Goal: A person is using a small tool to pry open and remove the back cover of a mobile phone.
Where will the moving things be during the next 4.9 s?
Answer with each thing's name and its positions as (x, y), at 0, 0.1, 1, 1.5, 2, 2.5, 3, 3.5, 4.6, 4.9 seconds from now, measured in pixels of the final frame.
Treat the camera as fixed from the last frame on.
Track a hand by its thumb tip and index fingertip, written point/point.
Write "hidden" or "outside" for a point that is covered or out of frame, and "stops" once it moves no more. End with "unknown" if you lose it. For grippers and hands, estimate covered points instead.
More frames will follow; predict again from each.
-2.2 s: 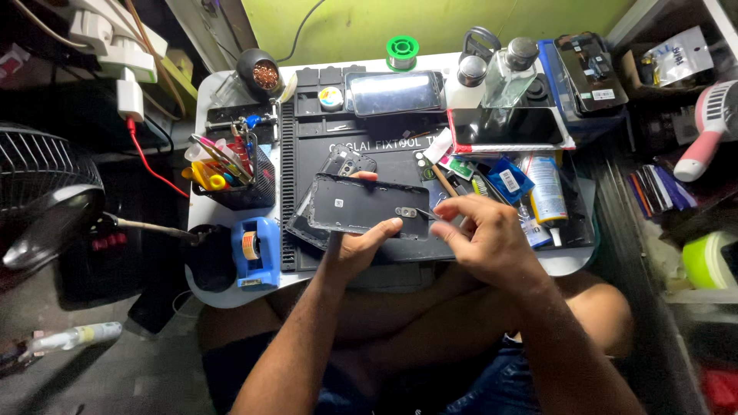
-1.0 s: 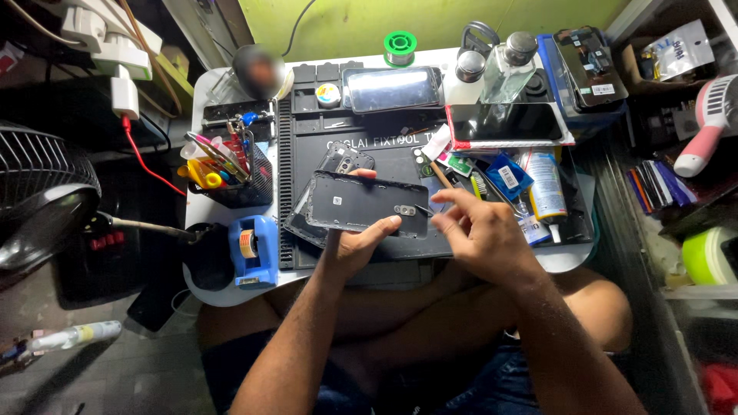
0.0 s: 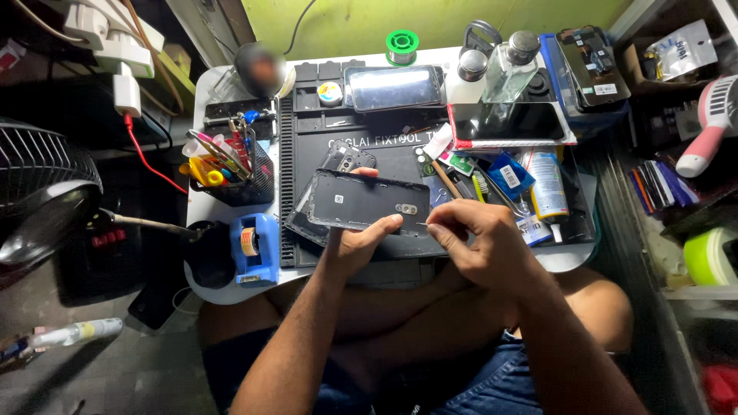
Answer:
thin metal pry tool: (424, 224) (425, 225) (449, 253) (449, 259) (454, 237) (455, 237) (434, 219) (431, 215) stops
left hand: (401, 218)/(376, 174) (400, 217)/(373, 173) (402, 216)/(377, 177) (400, 217)/(380, 181) (405, 212)/(374, 168) (402, 213)/(362, 170) (416, 221)/(370, 172) (409, 222)/(364, 173) (414, 218)/(373, 171) (414, 218)/(373, 171)
right hand: (429, 224)/(424, 225) (431, 225)/(422, 227) (431, 253)/(415, 247) (434, 267)/(420, 253) (447, 238)/(421, 221) (436, 242)/(422, 227) (436, 225)/(427, 217) (439, 216)/(433, 216) (433, 212)/(429, 217) (433, 210)/(433, 214)

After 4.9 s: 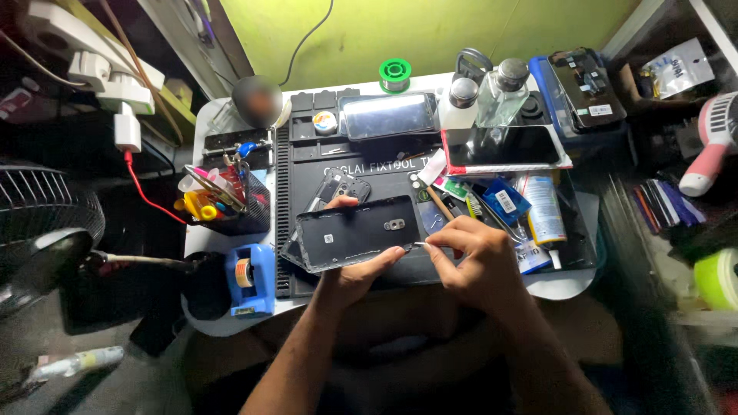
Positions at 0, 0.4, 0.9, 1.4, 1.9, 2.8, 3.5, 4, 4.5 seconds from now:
right hand: (425, 243)/(426, 247) (426, 243)/(425, 247) (423, 243)/(423, 246) (418, 246)/(418, 250) (416, 247)/(419, 248) (416, 247)/(417, 250) (421, 244)/(420, 247) (416, 245)/(413, 248) (412, 247)/(409, 249)

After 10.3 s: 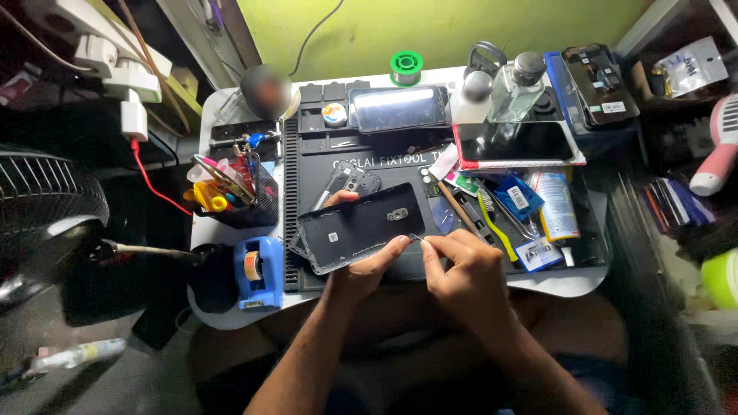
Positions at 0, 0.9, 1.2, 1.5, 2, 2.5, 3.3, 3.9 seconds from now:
black phone back cover: (362, 227) (374, 231) (376, 235) (376, 235) (375, 232) (413, 298) (424, 291) (424, 290)
thin metal pry tool: (419, 239) (465, 234) (460, 241) (455, 241) (459, 237) (450, 233) (435, 227) (447, 225)
left hand: (406, 236)/(356, 196) (415, 259)/(377, 204) (428, 271)/(387, 207) (431, 273)/(391, 212) (424, 271)/(383, 201) (412, 246)/(415, 214) (411, 238)/(405, 226) (412, 237)/(406, 225)
right hand: (425, 241)/(422, 244) (428, 254)/(430, 258) (422, 261)/(429, 266) (417, 262)/(428, 267) (421, 252)/(434, 260) (426, 227)/(423, 226) (426, 229)/(426, 247) (420, 222)/(430, 247)

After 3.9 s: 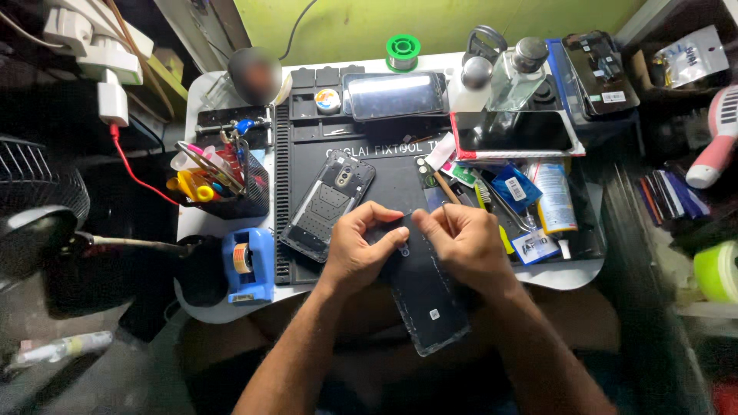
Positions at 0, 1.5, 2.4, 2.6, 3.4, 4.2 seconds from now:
thin metal pry tool: (445, 218) hidden (432, 228) (443, 221) (438, 223) hidden
left hand: (409, 230)/(402, 217) (408, 232)/(403, 221) (404, 230)/(404, 218) (406, 231)/(404, 219) (402, 230)/(403, 219) (402, 215)/(404, 232)

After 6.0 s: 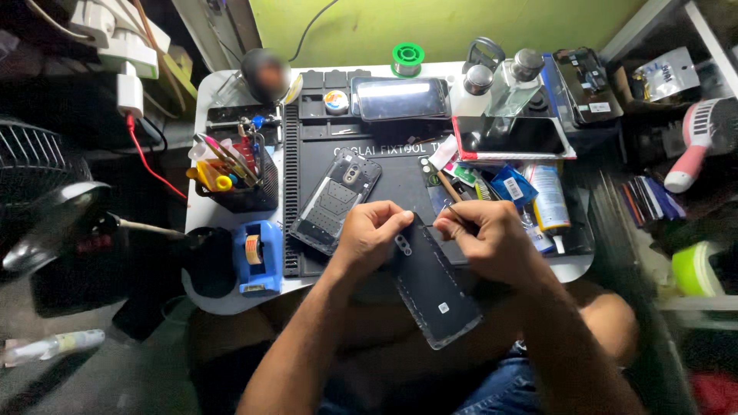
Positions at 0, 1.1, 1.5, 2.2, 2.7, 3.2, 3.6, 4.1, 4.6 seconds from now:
black phone back cover: (426, 279) (427, 282) (429, 283) (433, 283) (432, 286) (434, 285) (431, 284) (431, 294) (434, 286)
thin metal pry tool: (430, 226) hidden hidden (429, 223) (442, 224) (456, 224) hidden hidden hidden
left hand: (410, 214)/(411, 226) (411, 224)/(416, 203) (412, 228)/(421, 202) (418, 220)/(424, 212) (415, 222)/(423, 213) (414, 221)/(424, 209) (414, 223)/(422, 212) (415, 229)/(427, 223) (411, 224)/(425, 215)
right hand: (441, 220)/(439, 233) (461, 279)/(468, 284) (459, 259)/(453, 257) (428, 226)/(436, 241) (430, 229)/(438, 245) (422, 233)/(433, 243) (424, 228)/(429, 244) (432, 237)/(440, 247) (436, 222)/(441, 236)

